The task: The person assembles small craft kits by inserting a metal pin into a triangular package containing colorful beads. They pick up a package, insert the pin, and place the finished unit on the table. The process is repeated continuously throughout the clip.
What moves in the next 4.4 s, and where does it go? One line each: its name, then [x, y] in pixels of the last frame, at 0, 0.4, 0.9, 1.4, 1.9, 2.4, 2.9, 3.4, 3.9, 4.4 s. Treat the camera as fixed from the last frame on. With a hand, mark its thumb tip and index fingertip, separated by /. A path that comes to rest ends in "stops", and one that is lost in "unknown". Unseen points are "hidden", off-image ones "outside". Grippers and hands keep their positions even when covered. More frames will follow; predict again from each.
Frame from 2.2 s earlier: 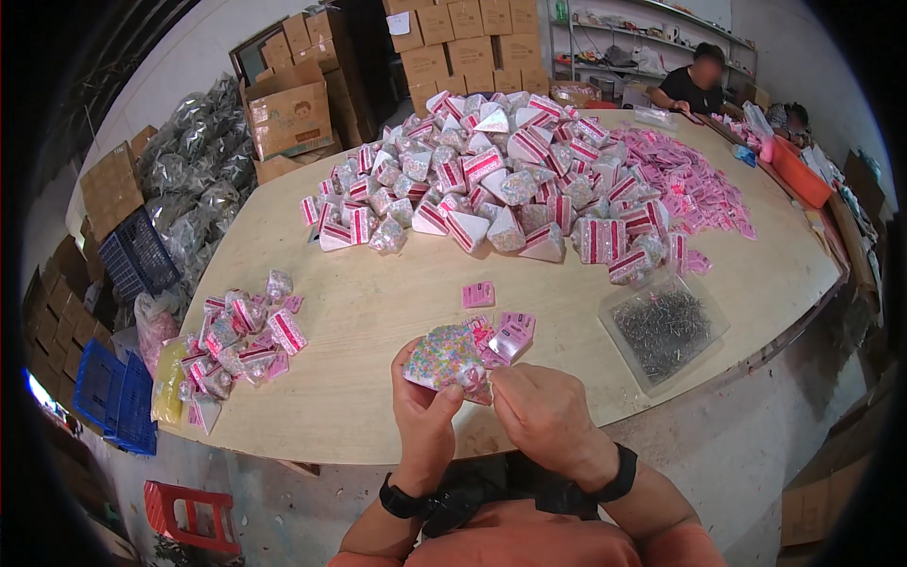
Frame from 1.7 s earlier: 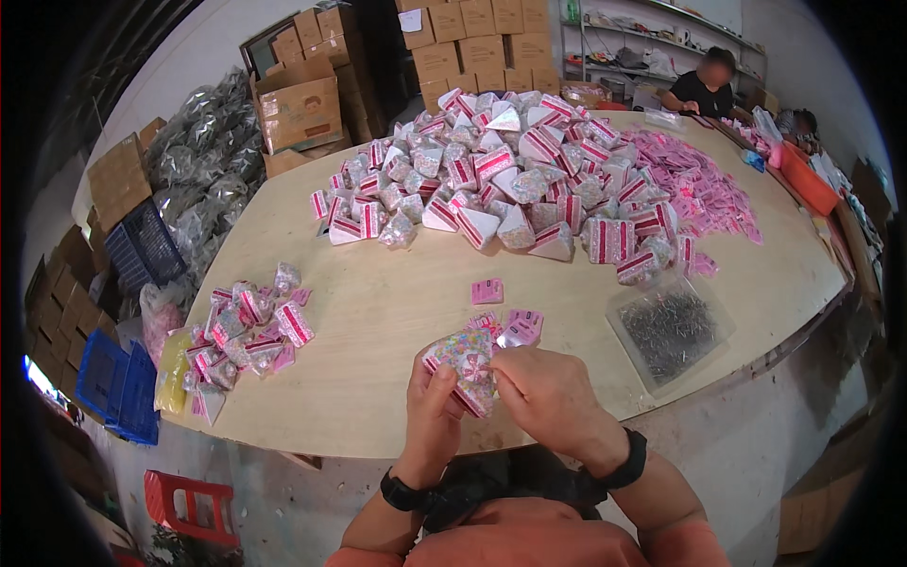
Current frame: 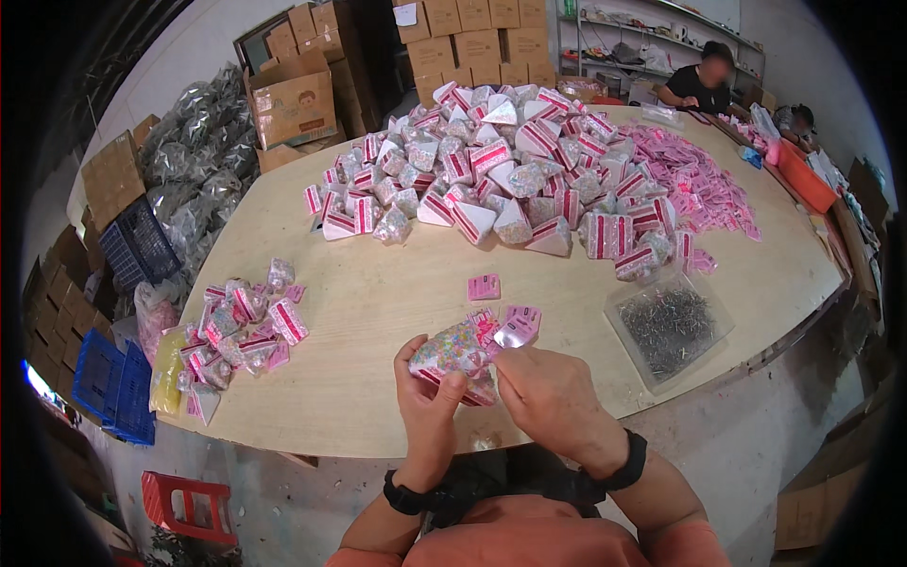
wrapped cake-slice ornament with colorful beads: [453, 361] [451, 364] [448, 363] [443, 363] [446, 368] [438, 372] [287, 371] [263, 361] stops
pink paper tag: hidden hidden hidden hidden hidden [527, 409] [332, 369] [295, 364] stops
left hand: [458, 369]/[426, 336] [466, 378]/[426, 337] [470, 375]/[426, 340] [474, 376]/[423, 339] [476, 375]/[432, 341] [471, 374]/[435, 340] [301, 363]/[286, 354] [391, 359]/[377, 330] [494, 327]/[483, 300] [483, 292]/[473, 261]
right hand: [503, 375]/[507, 371] [502, 375]/[505, 374] [497, 375]/[503, 372] [499, 374]/[506, 376] [497, 368]/[502, 362] [491, 373]/[497, 360] [557, 360]/[556, 356] [664, 341]/[667, 327] [669, 332]/[668, 321] [675, 318]/[680, 315]

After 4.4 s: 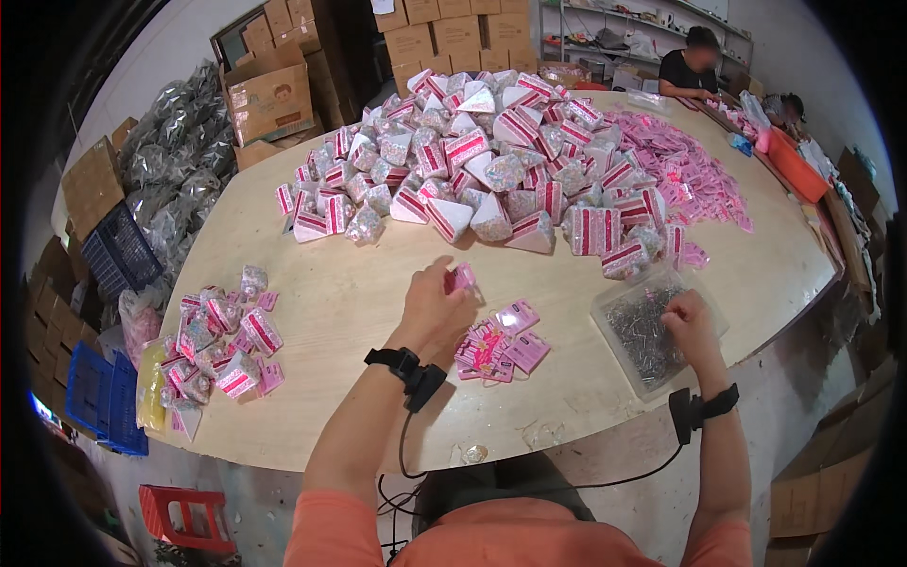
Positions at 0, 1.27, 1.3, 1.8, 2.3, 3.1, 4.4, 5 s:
pink paper tag: [466, 281] [442, 348] [443, 349] [472, 379] [528, 407] [518, 453] hidden [557, 420]
small metal pin: hidden hidden hidden [529, 372] [506, 381] [490, 387] [483, 396] hidden
left hand: [460, 294]/[449, 261] [455, 365]/[438, 321] [457, 369]/[439, 323] [490, 404]/[466, 348] [483, 400]/[468, 357] [485, 413]/[491, 380] [477, 392]/[476, 409] [430, 234]/[426, 206]
right hand: [665, 318]/[670, 314] [666, 317]/[663, 313] [655, 328]/[652, 323] [537, 372]/[541, 368] [528, 360]/[525, 358] [494, 404]/[493, 415] [486, 415]/[490, 407] [568, 363]/[558, 365]

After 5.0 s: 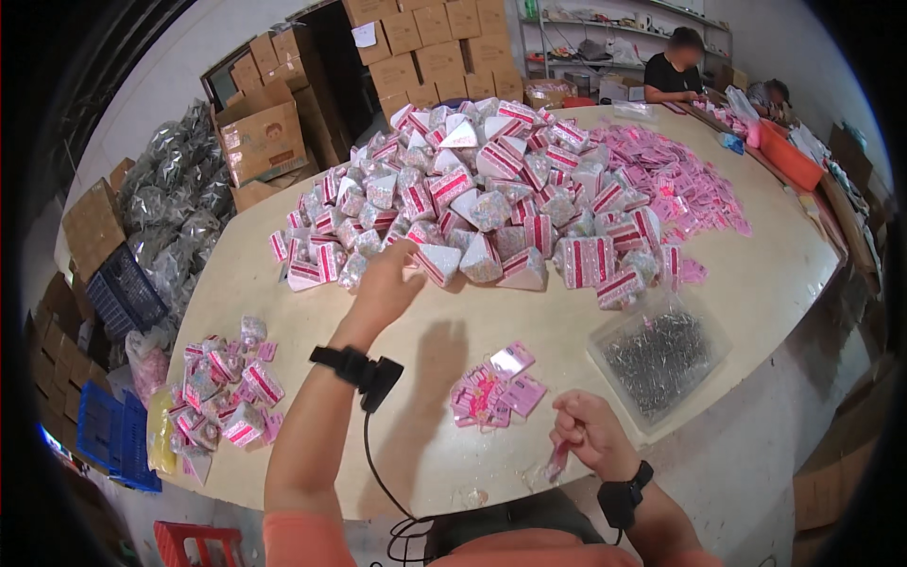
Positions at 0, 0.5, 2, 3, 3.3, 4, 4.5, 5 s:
wrapped cake-slice ornament with colorful beads: [437, 262] [448, 263] [389, 447] [378, 462] [382, 461] [385, 462] [402, 458] [400, 453]
left hand: [422, 281]/[417, 252] [446, 284]/[446, 244] [356, 471]/[387, 409] [371, 495]/[364, 421] [370, 491]/[371, 422] [373, 492]/[372, 421] [361, 454]/[406, 421] [369, 459]/[401, 419]
right hand: [568, 402]/[559, 405] [574, 406]/[560, 413] [449, 475]/[442, 466] [448, 477]/[449, 476] [445, 477]/[443, 474] [446, 471]/[454, 470] [442, 472]/[441, 466] [443, 470]/[447, 466]

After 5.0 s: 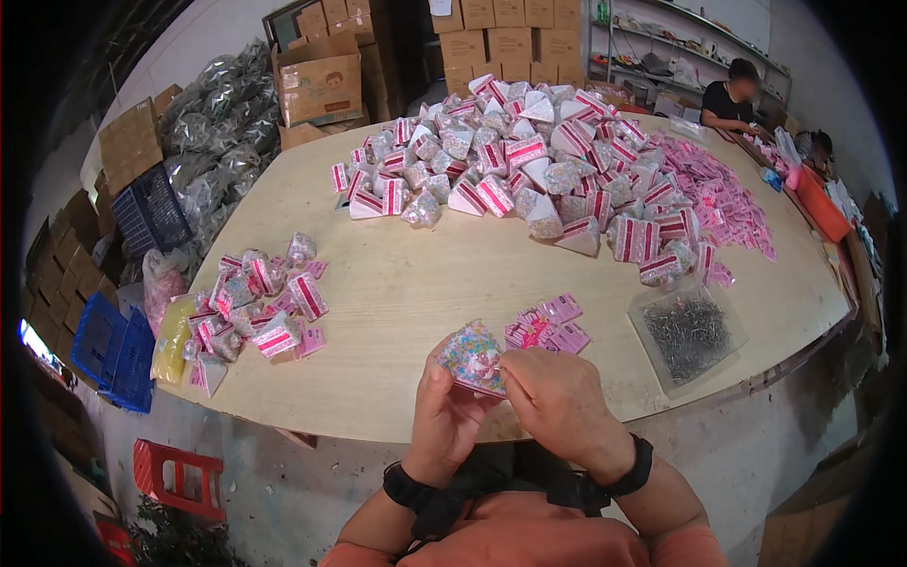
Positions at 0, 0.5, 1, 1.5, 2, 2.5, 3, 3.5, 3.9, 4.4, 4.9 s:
wrapped cake-slice ornament with colorful beads: [471, 359] [472, 353] [477, 357] [480, 356] [476, 351] [474, 352] [479, 354] [480, 353] [482, 352] [487, 350] [477, 347]
left hand: [435, 363]/[464, 336] [452, 370]/[456, 330] [471, 375]/[470, 335] [476, 379]/[465, 334] [478, 385]/[441, 326] [475, 385]/[443, 329] [476, 380]/[447, 331] [478, 382]/[447, 328] [478, 378]/[451, 328] [484, 376]/[456, 327] [473, 373]/[448, 328]

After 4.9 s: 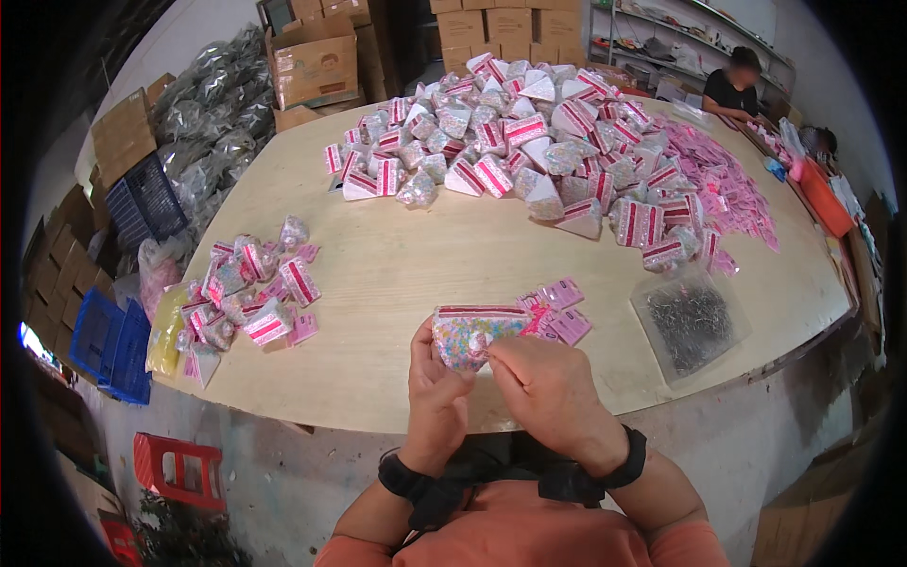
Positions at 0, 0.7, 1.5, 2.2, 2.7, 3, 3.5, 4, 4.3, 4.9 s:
wrapped cake-slice ornament with colorful beads: [475, 335] [435, 347] [439, 344] [442, 344] [446, 344] [450, 342] [453, 340] [447, 331] [444, 331] [440, 334]
left hand: [471, 363]/[445, 314] [414, 362]/[429, 333] [431, 364]/[423, 327] [435, 364]/[426, 328] [439, 363]/[428, 329] [442, 360]/[432, 328] [448, 358]/[433, 324] [450, 359]/[414, 321] [452, 362]/[407, 323] [450, 365]/[400, 325]
right hand: [499, 363]/[499, 360] [455, 373]/[468, 374] [462, 372]/[467, 368] [467, 371]/[471, 368] [471, 373]/[470, 365] [473, 370]/[472, 361] [477, 366]/[478, 360] [478, 359]/[476, 356] [479, 360]/[475, 356] [477, 360]/[471, 363]

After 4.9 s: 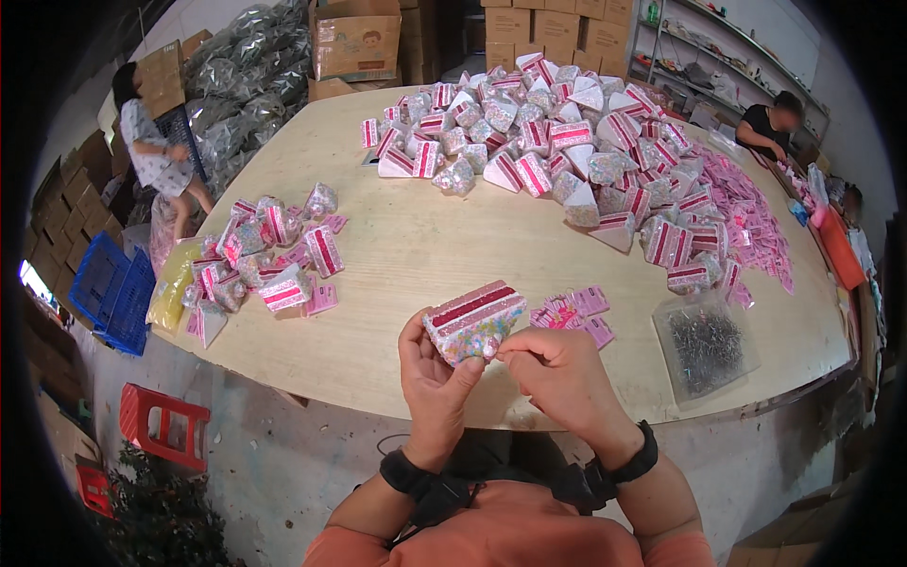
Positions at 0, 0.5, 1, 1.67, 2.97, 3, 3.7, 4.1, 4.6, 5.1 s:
wrapped cake-slice ornament with colorful beads: [475, 323] [471, 323] [476, 325] [477, 324] [483, 347] [483, 347] [483, 352] [475, 356] [477, 368] [478, 367]
left hand: [481, 357]/[431, 309] [481, 360]/[424, 309] [486, 362]/[429, 310] [489, 358]/[433, 307] [492, 359]/[459, 317] [494, 362]/[460, 317] [486, 383]/[463, 320] [483, 376]/[455, 322] [473, 362]/[464, 332] [477, 360]/[465, 333]
right hand: [510, 354]/[502, 357] [507, 354]/[498, 358] [518, 359]/[509, 361] [515, 356]/[510, 355] [525, 362]/[530, 367] stops

